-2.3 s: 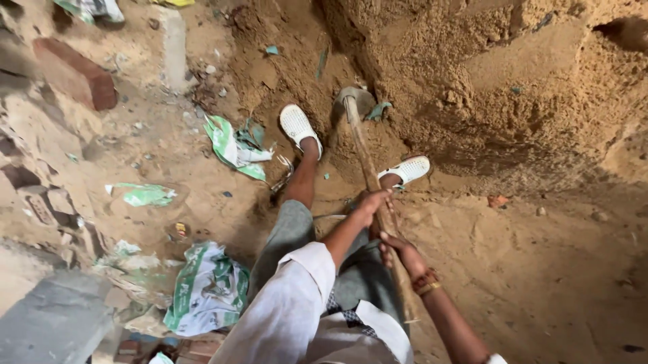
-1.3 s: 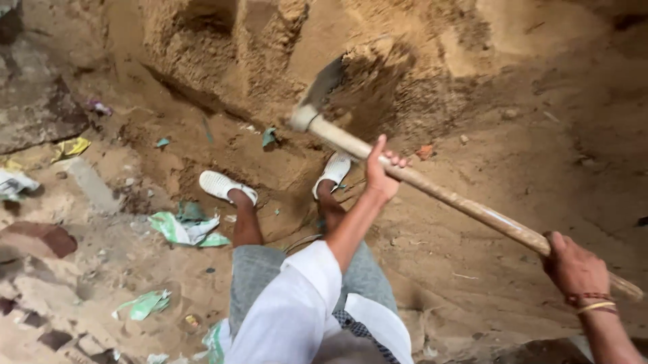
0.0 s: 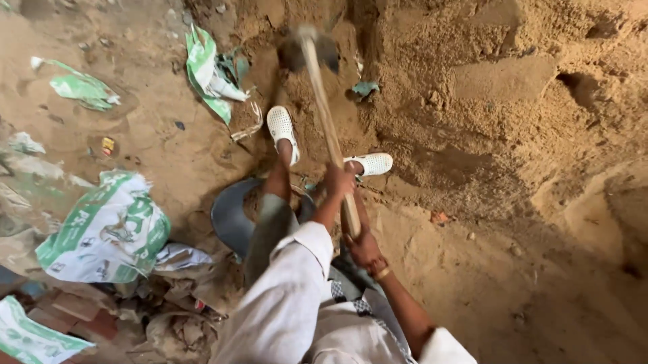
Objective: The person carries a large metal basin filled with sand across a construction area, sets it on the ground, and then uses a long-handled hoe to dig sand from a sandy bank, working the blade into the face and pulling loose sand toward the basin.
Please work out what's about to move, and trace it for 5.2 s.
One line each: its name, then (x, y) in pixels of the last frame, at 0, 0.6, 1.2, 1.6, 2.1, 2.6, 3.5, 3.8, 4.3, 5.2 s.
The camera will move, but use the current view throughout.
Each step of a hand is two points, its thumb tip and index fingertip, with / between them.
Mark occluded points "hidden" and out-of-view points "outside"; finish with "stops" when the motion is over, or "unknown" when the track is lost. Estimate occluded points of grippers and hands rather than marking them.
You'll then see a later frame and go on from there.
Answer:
long-handled hoe with wooden handle: (326, 121) (337, 160) (342, 172) (419, 212) (498, 251) (363, 164) (348, 162) (351, 176) (348, 192) (492, 245)
left hand: (352, 167)/(332, 164) (355, 209)/(344, 206) (355, 185)/(354, 194) (423, 157)/(417, 167) (520, 211)/(506, 219) (364, 137)/(362, 144) (363, 194)/(354, 196) (366, 210)/(361, 212) (357, 196)/(351, 200) (516, 205)/(501, 214)
right hand: (346, 236)/(359, 220) (329, 266)/(341, 269) (336, 245)/(335, 248) outside/(443, 341) outside (397, 300)/(406, 284) (358, 261)/(368, 257) (357, 268)/(365, 270) (349, 252)/(348, 255) outside

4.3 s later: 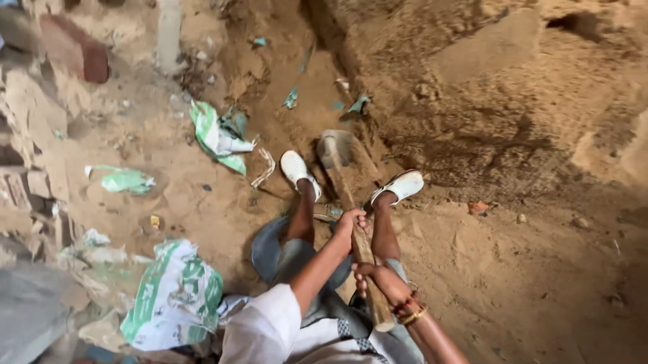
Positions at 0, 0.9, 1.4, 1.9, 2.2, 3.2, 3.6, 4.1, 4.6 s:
long-handled hoe with wooden handle: (350, 210) (514, 227) (343, 167) (342, 200) (370, 213) (469, 237) (512, 226) (280, 214) (231, 212)
left hand: (366, 210)/(361, 216) (518, 180)/(506, 193) (364, 172)/(361, 178) (384, 216)/(378, 219) (403, 232)/(396, 238) (429, 172)/(433, 176) (489, 162)/(483, 180) (247, 160)/(241, 169) (204, 184)/(202, 192)
right hand: (359, 269)/(359, 272) outside/(630, 363) (418, 268)/(425, 242) (407, 284)/(410, 266) (418, 298)/(428, 301) outside/(600, 359) outside (416, 301)/(417, 292) (345, 239)/(341, 226)

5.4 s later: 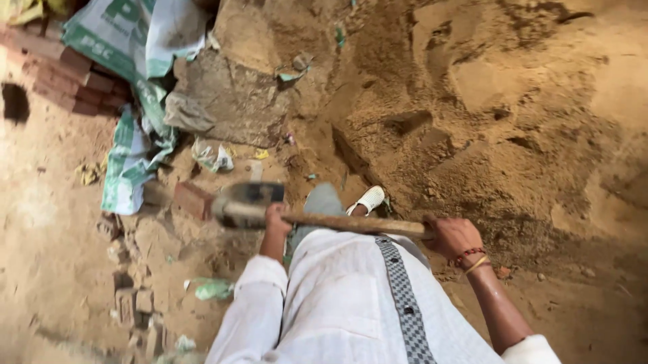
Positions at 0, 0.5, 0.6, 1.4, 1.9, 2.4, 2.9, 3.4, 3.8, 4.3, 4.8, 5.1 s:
long-handled hoe with wooden handle: (319, 220) (337, 166) (334, 158) (351, 9) (350, 67) (348, 49) (408, 89) (429, 113) (494, 124) (480, 135) (458, 133) (445, 131)
left hand: (281, 201)/(283, 203) (309, 145)/(308, 149) (317, 133)/(316, 137) (363, 27)/(357, 37) (357, 112)/(353, 116) (363, 76)/(361, 83) (414, 62)/(409, 72) (436, 95)/(429, 99) (471, 90)/(471, 99) (490, 179)/(484, 186) (480, 184)/(471, 190) (474, 181)/(467, 190)
right hand: (432, 238)/(427, 229) (424, 231)/(434, 221) (420, 235)/(426, 228) (341, 91)/(355, 87) (329, 138)/(338, 140) (335, 87)/(337, 91) (427, 146)/(426, 156) (464, 241)/(475, 230) (551, 236)/(574, 208) (477, 177)/(492, 173) (436, 183)/(450, 181) (424, 182)/(436, 183)

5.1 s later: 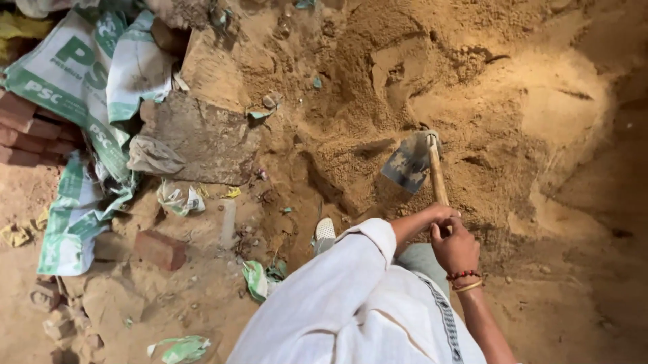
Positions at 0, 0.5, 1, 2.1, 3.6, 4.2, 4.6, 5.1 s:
long-handled hoe with wooden handle: (436, 174) (433, 172) (455, 183) (449, 181) (480, 212) (431, 245) (351, 234) (325, 188)
left hand: (462, 214)/(457, 222) (462, 205)/(459, 212) (488, 217)/(485, 227) (469, 212)/(469, 216) (477, 228)/(473, 235) (449, 253)/(444, 264) (358, 238)/(361, 237) (335, 191)/(333, 199)
right hand: (434, 224)/(444, 224) (441, 218)/(452, 214) (472, 227)/(480, 223) (474, 232)/(479, 226) (529, 301)/(533, 290) (461, 358)/(466, 348) (416, 320)/(422, 311) (380, 243)/(386, 235)

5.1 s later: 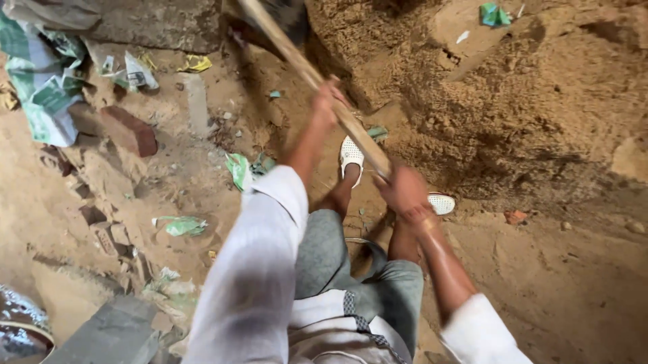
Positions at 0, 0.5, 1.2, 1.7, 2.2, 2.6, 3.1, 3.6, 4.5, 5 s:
long-handled hoe with wooden handle: (309, 73) (372, 119) (421, 157) (482, 214) (373, 127) (398, 171) (374, 162) (396, 205) (451, 252) (343, 166)
left hand: (337, 76)/(332, 88) (387, 121)/(388, 125) (412, 119)/(418, 124) (519, 221)/(517, 222) (385, 124)/(382, 134) (418, 200)/(419, 204) (393, 178)/(388, 185) (393, 163)/(392, 166) (444, 201)/(438, 209) (360, 157)/(360, 161)
right hand: (374, 179)/(390, 166) (408, 236)/(428, 220) (461, 309)/(464, 295) outside (434, 242)/(446, 232) (431, 291)/(443, 283) (370, 275)/(377, 269) (423, 296)/(429, 304) outside (399, 281)/(415, 253)

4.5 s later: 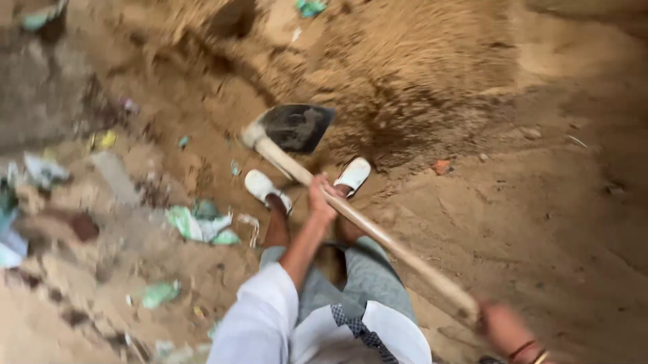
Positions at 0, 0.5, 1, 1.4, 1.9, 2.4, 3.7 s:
long-handled hoe with wooden handle: (349, 214) (218, 176) (249, 170) (259, 202) (260, 207) (445, 184) (259, 162)
left hand: (324, 173)/(323, 181) (246, 163)/(248, 167) (294, 189)/(297, 196) (303, 213)/(307, 219) (259, 179)/(264, 186) (390, 132)/(392, 153) (292, 179)/(287, 179)
right hand: (477, 317)/(475, 297) (288, 256)/(290, 225) (300, 249)/(311, 232) (296, 278)/(307, 262) (281, 265)/(288, 245) (626, 303)/(623, 298) (299, 221)/(309, 213)

